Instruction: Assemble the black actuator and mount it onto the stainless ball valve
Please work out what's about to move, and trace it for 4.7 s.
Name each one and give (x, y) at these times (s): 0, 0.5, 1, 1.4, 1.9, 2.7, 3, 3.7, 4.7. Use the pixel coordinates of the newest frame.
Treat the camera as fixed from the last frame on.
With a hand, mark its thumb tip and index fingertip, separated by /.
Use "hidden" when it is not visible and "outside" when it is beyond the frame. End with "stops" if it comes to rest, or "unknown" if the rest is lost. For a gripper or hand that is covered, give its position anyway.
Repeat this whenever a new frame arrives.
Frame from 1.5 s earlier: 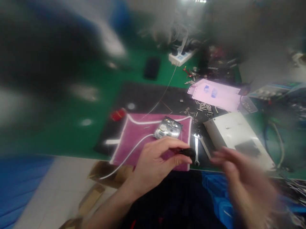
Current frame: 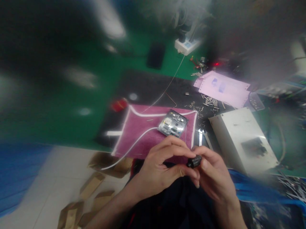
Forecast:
small black round plastic part: (194, 162) (194, 169) (191, 160) (191, 161) (189, 161) (188, 152) (192, 133) (177, 125) (174, 123)
left hand: (195, 174)/(194, 157) (200, 186)/(199, 161) (194, 173)/(190, 154) (190, 169)/(190, 158) (187, 166)/(189, 154) (186, 159)/(189, 149) (168, 149)/(168, 143) (159, 144)/(159, 138) (160, 145)/(159, 140)
right hand: (202, 162)/(195, 156) (201, 164)/(193, 161) (199, 156)/(193, 154) (193, 164)/(199, 157) (193, 163)/(197, 157) (192, 153)/(193, 146) (196, 134)/(194, 131) (179, 127)/(181, 123) (180, 127)/(180, 126)

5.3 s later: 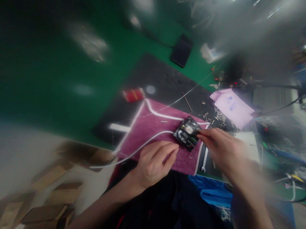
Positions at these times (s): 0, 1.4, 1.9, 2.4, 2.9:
right hand: (200, 138)/(200, 136) (232, 127)/(230, 124) (225, 126)/(218, 123) (212, 118)/(208, 120) (223, 141)/(221, 139)

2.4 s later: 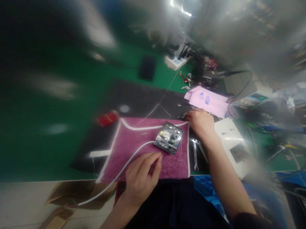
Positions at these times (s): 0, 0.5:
right hand: (190, 116)/(188, 119) (195, 135)/(195, 134)

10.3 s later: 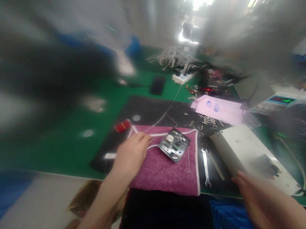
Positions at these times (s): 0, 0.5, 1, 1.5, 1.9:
black actuator housing with white cable: (174, 145) (174, 145) (175, 144) (157, 150) (157, 141)
short metal pin: (153, 138) (147, 143) (141, 150) (132, 160) (161, 153)
left hand: (150, 142)/(152, 139) (150, 145)/(153, 142) (140, 154)/(141, 151) (130, 168)/(126, 156) (156, 159)/(159, 153)

